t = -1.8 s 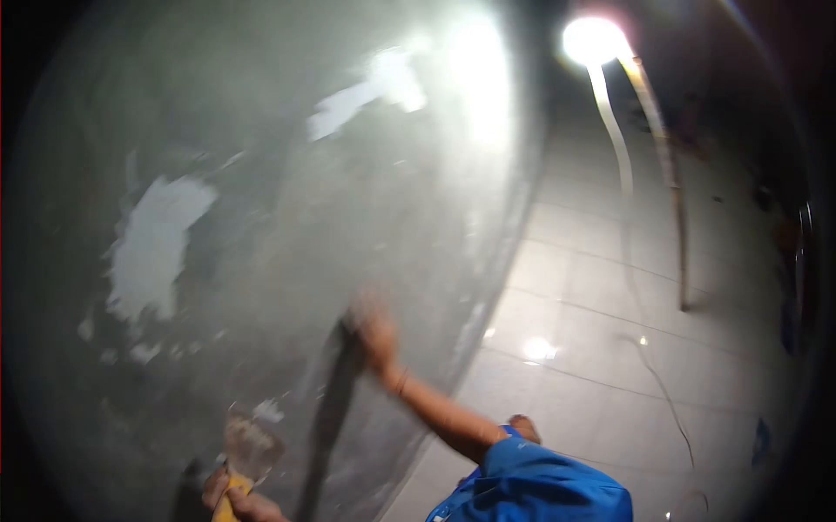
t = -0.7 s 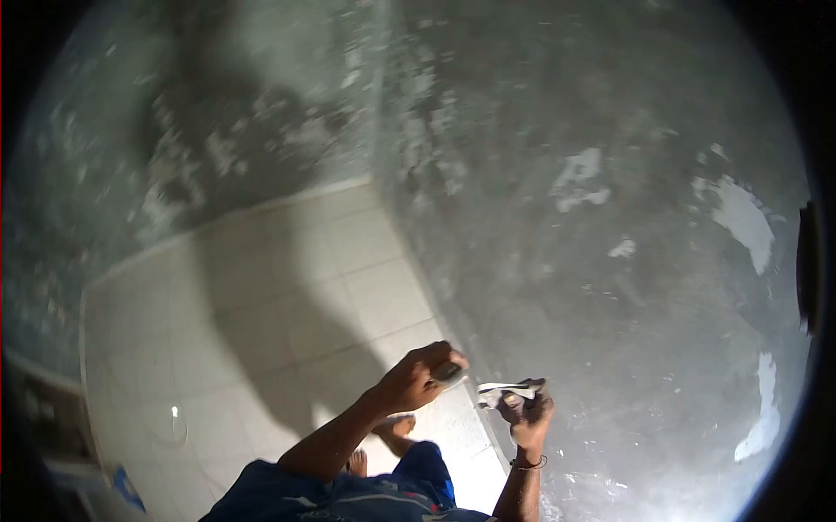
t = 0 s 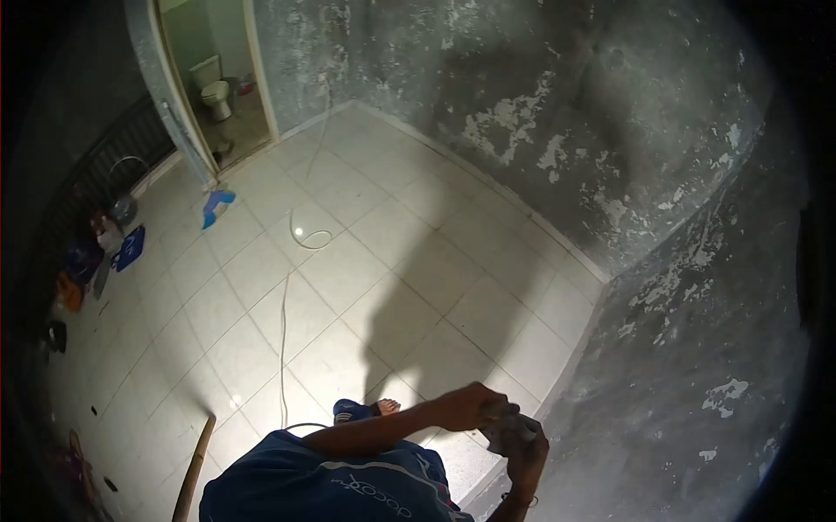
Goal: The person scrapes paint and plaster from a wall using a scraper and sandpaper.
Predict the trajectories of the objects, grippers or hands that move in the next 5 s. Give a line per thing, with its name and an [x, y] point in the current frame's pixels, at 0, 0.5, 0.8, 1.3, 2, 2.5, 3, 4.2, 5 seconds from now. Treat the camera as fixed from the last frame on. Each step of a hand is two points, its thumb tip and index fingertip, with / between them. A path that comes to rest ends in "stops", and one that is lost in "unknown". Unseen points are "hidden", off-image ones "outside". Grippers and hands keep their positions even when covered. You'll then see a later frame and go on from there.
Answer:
yellow-handled scraper: [499, 410] [519, 468] [539, 461] [530, 464] [517, 468] outside outside outside outside
folded sandpaper: [511, 433] [524, 487] [530, 477] [535, 480] [530, 500] [593, 495] outside hidden hidden
left hand: [493, 421]/[496, 415] [517, 485]/[515, 473] [533, 480]/[528, 470] [525, 507]/[539, 490] [532, 487]/[528, 471] outside/[572, 515] outside outside outside
right hand: [507, 431]/[514, 420] [523, 492]/[534, 473] [527, 486]/[554, 459] [524, 489]/[533, 470] [547, 514]/[552, 501] outside/[572, 490] outside unknown

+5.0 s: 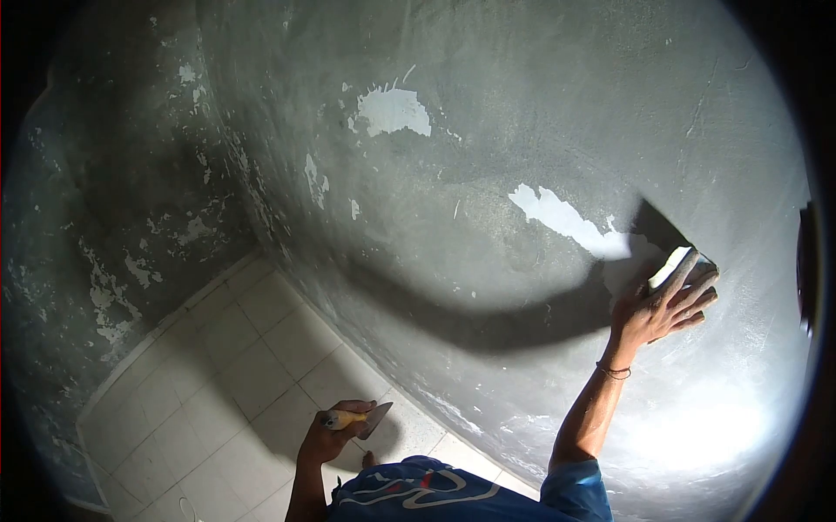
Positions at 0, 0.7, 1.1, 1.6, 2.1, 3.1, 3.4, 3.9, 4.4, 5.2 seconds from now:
yellow-handled scraper: [359, 418] [359, 422] [361, 423] [363, 423] [363, 423] [361, 425] [356, 391] [347, 303] [362, 233] [405, 208]
folded sandpaper: [682, 270] [682, 273] [682, 272] [680, 270] [681, 271] [613, 280] [595, 282] [528, 201] [572, 244] [543, 220]
left hand: [366, 425]/[366, 408] [360, 427]/[363, 413] [362, 430]/[365, 416] [365, 430]/[367, 417] [367, 429]/[369, 417] [364, 430]/[367, 417] [351, 392]/[346, 376] [337, 304]/[329, 290] [351, 228]/[341, 227] [391, 202]/[381, 205]

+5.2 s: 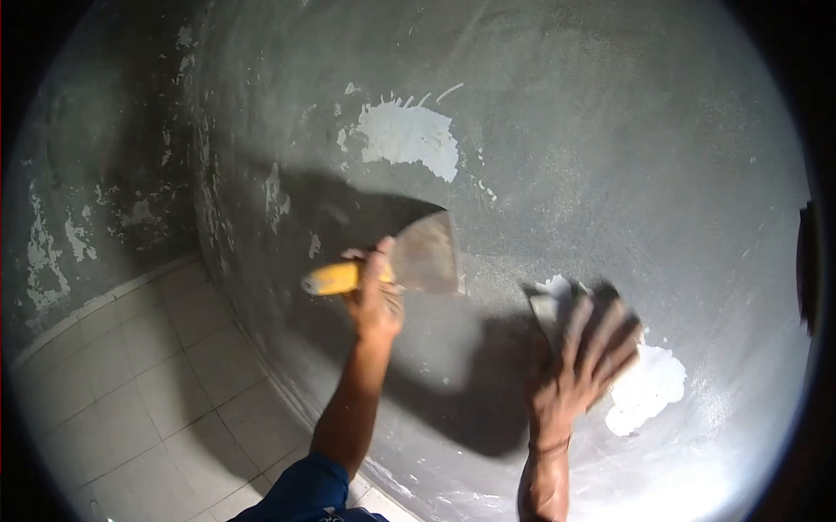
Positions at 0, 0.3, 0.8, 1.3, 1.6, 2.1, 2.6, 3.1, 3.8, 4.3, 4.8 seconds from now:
yellow-handled scraper: [391, 268] [405, 258] [359, 200] [368, 181] [372, 180] [388, 194] [378, 192] [369, 200] [397, 208] [392, 216] [381, 207]
folded sandpaper: [570, 320] [502, 249] [534, 287] [535, 288] [537, 286] [539, 288] [540, 290] [547, 294] [558, 300] [577, 319] [584, 332]
left hand: [374, 256]/[359, 256] [397, 249]/[377, 238] [356, 182]/[340, 177] [371, 163]/[356, 155] [380, 166]/[363, 157] [389, 177]/[380, 169] [390, 178]/[371, 169] [378, 188]/[358, 175] [403, 193]/[393, 182] [395, 203]/[377, 191] [381, 193]/[366, 182]
right hand: [543, 335]/[586, 299] [474, 269]/[494, 213] [502, 297]/[528, 255] [509, 299]/[529, 257] [507, 296]/[528, 255] [516, 299]/[536, 257] [514, 298]/[535, 257] unknown

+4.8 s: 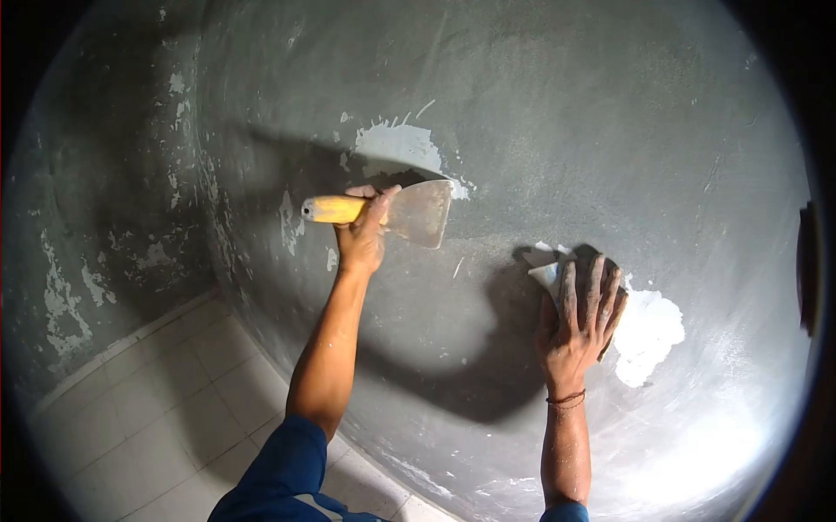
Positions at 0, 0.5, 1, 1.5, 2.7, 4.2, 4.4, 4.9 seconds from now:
yellow-handled scraper: [384, 211] [394, 209] [374, 205] [397, 217] [404, 223] [396, 227] [381, 221] [395, 223]
left hand: [383, 199]/[369, 193] [400, 200]/[385, 192] [378, 192]/[362, 186] [396, 207]/[383, 196] [406, 212]/[391, 205] [391, 211]/[378, 204] [382, 208]/[373, 205] [398, 209]/[384, 205]

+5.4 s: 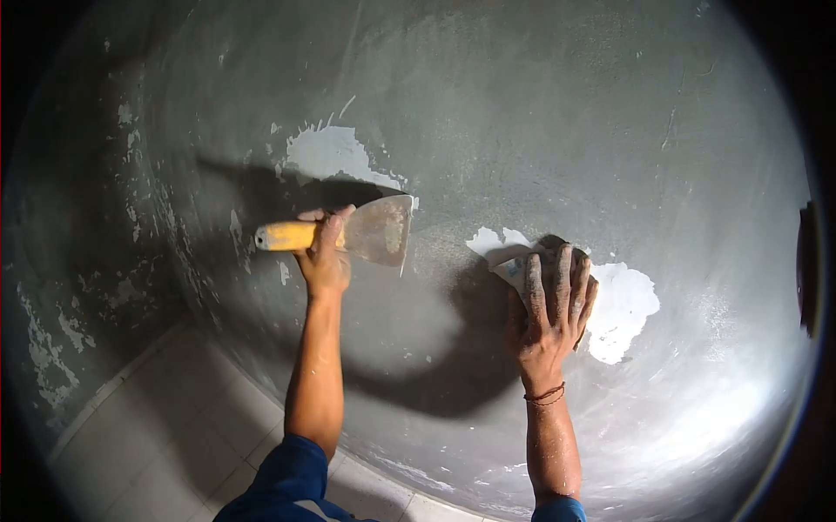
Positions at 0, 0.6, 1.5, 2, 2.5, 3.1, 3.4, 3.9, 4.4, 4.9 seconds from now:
yellow-handled scraper: [340, 234] [346, 237] [345, 243] [351, 245] [360, 245] [364, 247] [366, 250] [354, 260] [364, 256] [373, 256]
left hand: [336, 218]/[323, 216] [337, 226]/[323, 218] [336, 228]/[323, 224] [346, 236]/[329, 229] [360, 233]/[348, 229] [358, 235]/[342, 229] [361, 241]/[349, 232] [350, 247]/[333, 236] [364, 246]/[346, 240] [374, 245]/[360, 240]

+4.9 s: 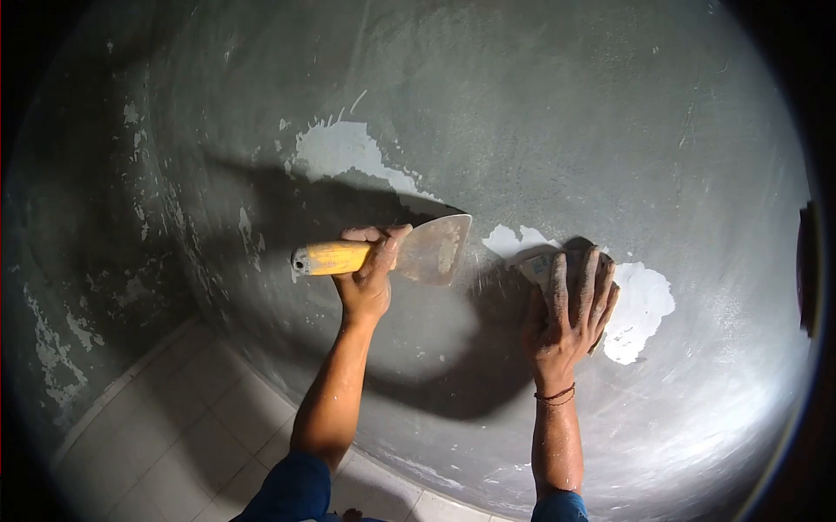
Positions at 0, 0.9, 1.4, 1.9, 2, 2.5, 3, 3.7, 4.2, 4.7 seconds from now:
yellow-handled scraper: [387, 254] [447, 269] [385, 261] [375, 270] [392, 269] [401, 282] [404, 294] [428, 314] [430, 307] [414, 293]
left hand: [388, 243]/[373, 238] [454, 259]/[447, 252] [390, 251]/[372, 249] [375, 259]/[361, 253] [394, 259]/[377, 255] [402, 272]/[383, 268] [393, 279]/[379, 284] [413, 301]/[395, 301] [422, 291]/[403, 292] [404, 279]/[380, 273]

